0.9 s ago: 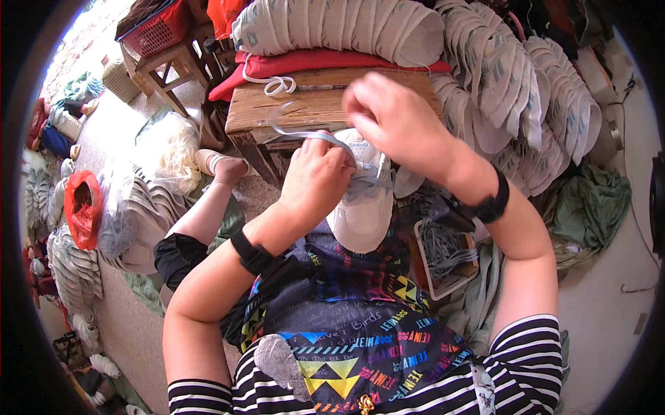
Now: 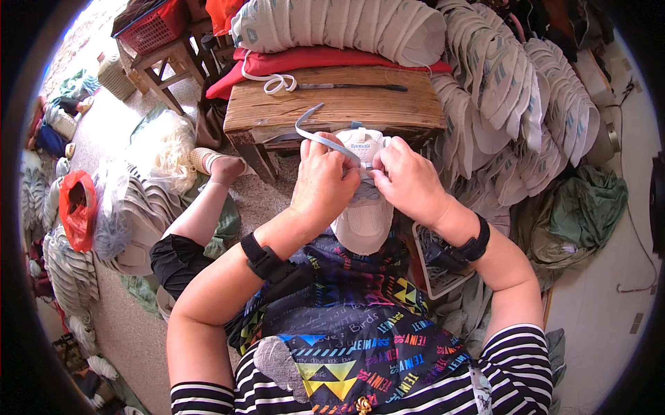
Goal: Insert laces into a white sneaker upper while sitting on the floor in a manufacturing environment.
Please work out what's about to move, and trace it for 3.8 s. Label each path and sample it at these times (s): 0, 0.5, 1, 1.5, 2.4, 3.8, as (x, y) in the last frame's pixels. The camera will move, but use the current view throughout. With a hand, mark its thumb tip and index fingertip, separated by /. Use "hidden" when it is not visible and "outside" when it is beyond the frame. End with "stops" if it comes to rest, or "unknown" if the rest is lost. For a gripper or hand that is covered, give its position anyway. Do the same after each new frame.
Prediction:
left hand: (352, 171)/(346, 168) (320, 184)/(316, 178) (320, 198)/(317, 190) (329, 188)/(328, 181) (305, 153)/(303, 144) (197, 169)/(199, 161)
right hand: (378, 171)/(383, 166) (384, 172)/(390, 167) (377, 173)/(384, 169) (558, 124)/(562, 128) (376, 170)/(379, 161) (381, 180)/(381, 169)

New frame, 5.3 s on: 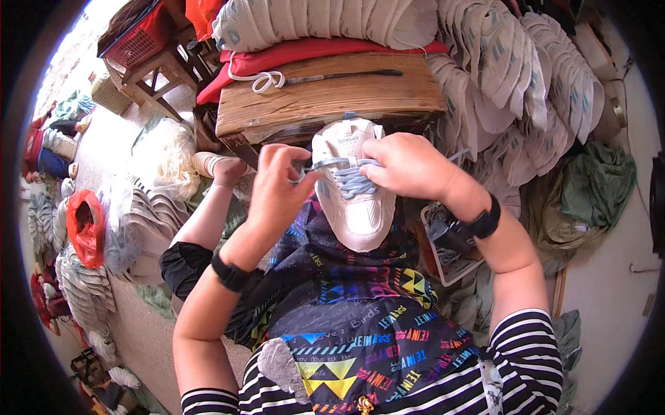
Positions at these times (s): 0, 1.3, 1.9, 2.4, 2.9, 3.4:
left hand: (313, 176)/(306, 156) (340, 172)/(333, 160) (338, 176)/(329, 165) (344, 171)/(340, 166) (325, 163)/(324, 167) (221, 180)/(223, 176)
right hand: (366, 169)/(371, 157) (366, 158)/(362, 144) (381, 135)/(408, 151) (383, 128)/(382, 141) (451, 125)/(459, 143) (523, 134)/(515, 123)

